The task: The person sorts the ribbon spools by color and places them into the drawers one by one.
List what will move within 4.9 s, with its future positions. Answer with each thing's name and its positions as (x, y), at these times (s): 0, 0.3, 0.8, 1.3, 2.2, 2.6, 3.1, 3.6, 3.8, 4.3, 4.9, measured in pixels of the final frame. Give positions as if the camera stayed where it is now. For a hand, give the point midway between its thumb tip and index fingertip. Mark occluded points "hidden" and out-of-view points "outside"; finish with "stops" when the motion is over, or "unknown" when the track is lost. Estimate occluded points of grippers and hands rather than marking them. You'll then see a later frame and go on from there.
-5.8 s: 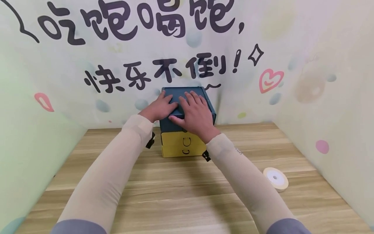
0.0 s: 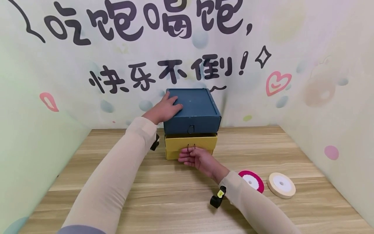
yellow drawer with black loop handle: (191, 143) (191, 143) (191, 145) (192, 146) (192, 149) (193, 150) (192, 151) (193, 151) (193, 152) stops
right hand: (184, 153) (185, 155) (185, 158) (186, 160) (186, 166) (186, 168) (187, 170) (187, 172) (187, 173) (188, 176) (188, 179)

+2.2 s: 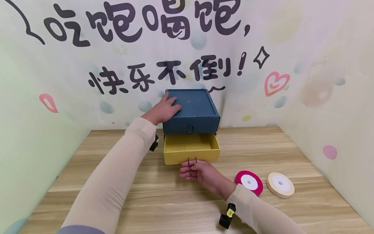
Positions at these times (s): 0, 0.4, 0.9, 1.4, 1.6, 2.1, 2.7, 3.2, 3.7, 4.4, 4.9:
yellow drawer with black loop handle: (191, 149) (192, 150) (191, 151) (192, 152) (192, 152) (193, 154) (193, 155) (193, 156) (194, 157) (194, 159) (194, 161)
right hand: (185, 166) (185, 168) (186, 170) (186, 172) (186, 173) (187, 176) (187, 179) (188, 181) (188, 184) (188, 187) (188, 190)

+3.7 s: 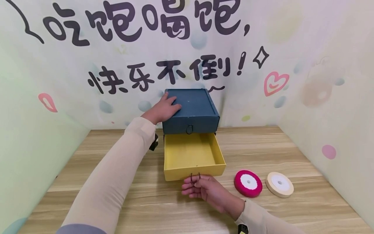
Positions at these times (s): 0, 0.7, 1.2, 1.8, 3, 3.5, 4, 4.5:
right hand: (188, 183) (188, 187) (187, 190) (187, 194) (180, 213) (184, 205) (187, 201) (197, 189)

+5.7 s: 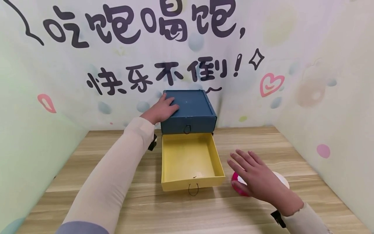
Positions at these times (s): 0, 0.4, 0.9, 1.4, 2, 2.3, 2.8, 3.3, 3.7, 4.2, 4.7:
magenta-red ribbon spool: (244, 183) (244, 183) (244, 183) (244, 183) (244, 182) (244, 182) (244, 182) (241, 172) (238, 163) (229, 157) (216, 151)
right hand: (230, 171) (231, 176) (233, 182) (233, 182) (233, 184) (233, 184) (233, 184) (231, 174) (230, 166) (222, 161) (210, 156)

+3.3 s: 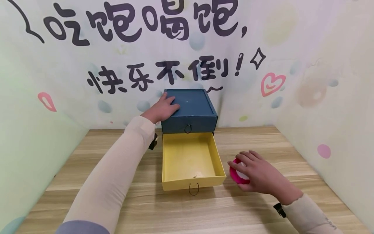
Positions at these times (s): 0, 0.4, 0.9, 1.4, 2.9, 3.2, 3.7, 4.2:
magenta-red ribbon spool: (243, 172) (240, 163) (231, 156) (217, 150) (195, 152) (193, 153) stops
right hand: (232, 174) (231, 166) (223, 161) (211, 156) (188, 158) stops

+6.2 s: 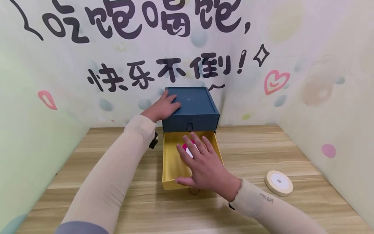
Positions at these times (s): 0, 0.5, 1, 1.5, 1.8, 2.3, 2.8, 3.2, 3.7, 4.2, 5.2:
yellow drawer with black loop handle: (191, 161) (191, 160) (190, 156) (189, 153) (189, 151) (189, 148) (188, 145) (188, 145) (188, 141) stops
right hand: (176, 162) (176, 160) (176, 152) (175, 145) unknown

